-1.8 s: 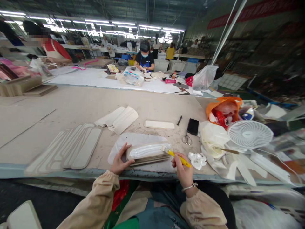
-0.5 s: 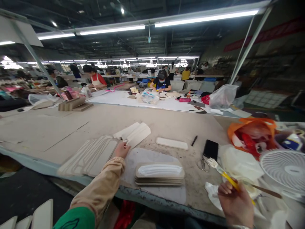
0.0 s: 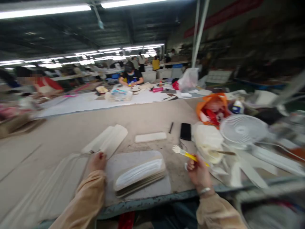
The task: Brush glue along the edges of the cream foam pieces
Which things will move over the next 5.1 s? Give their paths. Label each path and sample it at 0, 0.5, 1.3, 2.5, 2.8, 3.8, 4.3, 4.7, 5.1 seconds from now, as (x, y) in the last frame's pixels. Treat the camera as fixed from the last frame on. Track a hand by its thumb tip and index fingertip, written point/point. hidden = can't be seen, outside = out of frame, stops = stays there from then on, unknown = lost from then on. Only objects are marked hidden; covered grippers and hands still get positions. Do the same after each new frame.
yellow-handled glue brush: (189, 156) (188, 156) (168, 155) (161, 155) (141, 168) (166, 161) (168, 159) (168, 144) (175, 142)
cream foam piece: (113, 141) (114, 142) (135, 172) (136, 173) (135, 173) (139, 172) (139, 173) (146, 164) (158, 185)
rounded grey-brown backing board: (140, 174) (140, 174) (140, 174) (140, 174) (140, 174) (140, 174) (139, 173) (146, 163) (157, 184)
left hand: (115, 148)/(113, 147) (109, 141)/(107, 143) (117, 172)/(116, 174) (117, 179)/(117, 173) (118, 178)/(117, 173) (118, 179)/(116, 173) (122, 175)/(122, 163) unknown
right hand: (198, 156)/(194, 158) (196, 158)/(191, 157) (159, 158)/(166, 155) (156, 158)/(156, 154) (139, 176)/(139, 174) (161, 164)/(161, 161) (159, 164)/(165, 161) (158, 151)/(165, 146) (165, 148)/(173, 143)

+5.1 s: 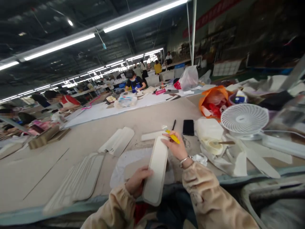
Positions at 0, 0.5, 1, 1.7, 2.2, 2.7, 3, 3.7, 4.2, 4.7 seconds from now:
yellow-handled glue brush: (172, 135) (174, 139) (174, 139) (174, 140) (174, 141) (173, 141) (171, 143) (176, 143) (174, 149) (147, 161)
cream foam piece: (157, 170) (165, 170) (165, 171) (165, 170) (164, 172) (161, 173) (159, 176) (89, 173) (91, 175) (89, 175)
rounded grey-brown backing board: (157, 170) (164, 171) (165, 172) (165, 171) (165, 173) (162, 173) (161, 176) (91, 173) (92, 176) (89, 176)
left hand: (154, 171)/(159, 171) (164, 194)/(167, 185) (166, 196)/(167, 187) (167, 195)/(167, 187) (166, 195)/(168, 189) (165, 196)/(167, 187) (161, 183)/(164, 180) (93, 173)/(95, 175) (92, 175)/(88, 173) (131, 180)/(126, 164)
right hand: (163, 140)/(170, 136) (165, 143)/(172, 138) (165, 143)/(172, 139) (165, 144)/(172, 139) (165, 144)/(172, 140) (164, 144)/(171, 140) (162, 146)/(170, 141) (170, 146)/(175, 142) (170, 151)/(174, 149) (146, 158)/(147, 160)

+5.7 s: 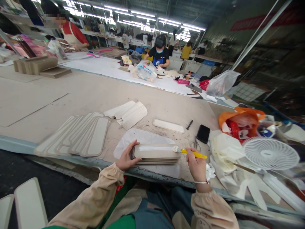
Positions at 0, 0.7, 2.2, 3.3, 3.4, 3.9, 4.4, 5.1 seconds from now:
yellow-handled glue brush: (190, 153) (157, 153) (183, 150) (196, 152) (191, 150) (191, 151) (191, 151) (193, 153)
left hand: (140, 158)/(137, 140) (141, 159)/(137, 140) (141, 158)/(137, 140) (140, 156)/(138, 141) (140, 156)/(139, 141) (141, 155)/(142, 140) (140, 158)/(142, 139) (128, 128)/(128, 126)
right hand: (189, 149)/(187, 152) (157, 150)/(156, 152) (183, 147)/(180, 149) (191, 151)/(190, 150) (185, 151)/(186, 149) (185, 151)/(187, 150) (184, 150)/(187, 149) (186, 155)/(190, 152)

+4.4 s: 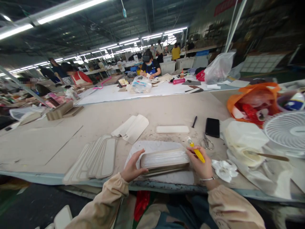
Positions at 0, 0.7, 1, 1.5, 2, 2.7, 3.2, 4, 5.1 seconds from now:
yellow-handled glue brush: (196, 150) (199, 152) (198, 152) (201, 153) (200, 150) (197, 151) (190, 149) (187, 151) (190, 151)
cream foam piece: (137, 128) (136, 128) (136, 128) (136, 130) (160, 151) (166, 155) (163, 157) stops
left hand: (146, 170)/(143, 151) (132, 142)/(131, 140) (132, 141)/(131, 139) (128, 138)/(126, 138) (147, 152)/(143, 146) (149, 155)/(146, 151) (142, 157)/(141, 154) (143, 163)/(141, 157) (144, 162)/(141, 157)
right hand: (188, 151)/(192, 149) (191, 156)/(196, 152) (193, 154)/(195, 151) (194, 154)/(196, 151) (196, 153)/(197, 150) (188, 152)/(194, 150) (183, 151)/(187, 149) (182, 153)/(183, 150) (184, 155)/(186, 150)

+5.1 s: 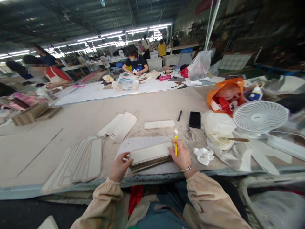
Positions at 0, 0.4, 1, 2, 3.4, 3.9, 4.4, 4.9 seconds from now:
yellow-handled glue brush: (176, 143) (140, 158) (178, 145) (189, 136) (178, 117) (170, 124) (159, 134) (143, 150)
cream foam piece: (151, 153) (155, 151) (151, 153) (158, 145) (160, 121) (157, 123) (154, 125) (154, 125)
rounded grey-brown backing board: (151, 154) (151, 154) (151, 154) (158, 145) (160, 122) (157, 124) (154, 126) (154, 126)
left hand: (133, 158)/(130, 154) (134, 158)/(130, 154) (133, 158)/(131, 159) (140, 145)/(142, 143) (156, 124)/(152, 123) (129, 152)/(131, 143) (138, 172)/(133, 150) (135, 165)/(131, 150)
right hand: (170, 147)/(173, 142) (137, 170)/(137, 161) (172, 148)/(175, 144) (180, 138)/(188, 136) (173, 120)/(175, 118) unknown

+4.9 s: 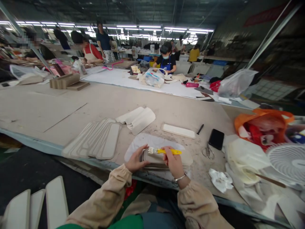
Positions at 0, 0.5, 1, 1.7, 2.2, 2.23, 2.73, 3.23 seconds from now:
yellow-handled glue brush: (165, 151) (165, 153) (199, 157) (166, 158) (206, 163) (207, 163) (178, 165) (168, 156)
right hand: (166, 147)/(162, 151) (165, 148)/(162, 152) (198, 153)/(196, 159) (167, 152)/(163, 157) (203, 157)/(200, 162) (205, 157)/(202, 162) (175, 163)/(174, 165) (166, 153)/(162, 154)

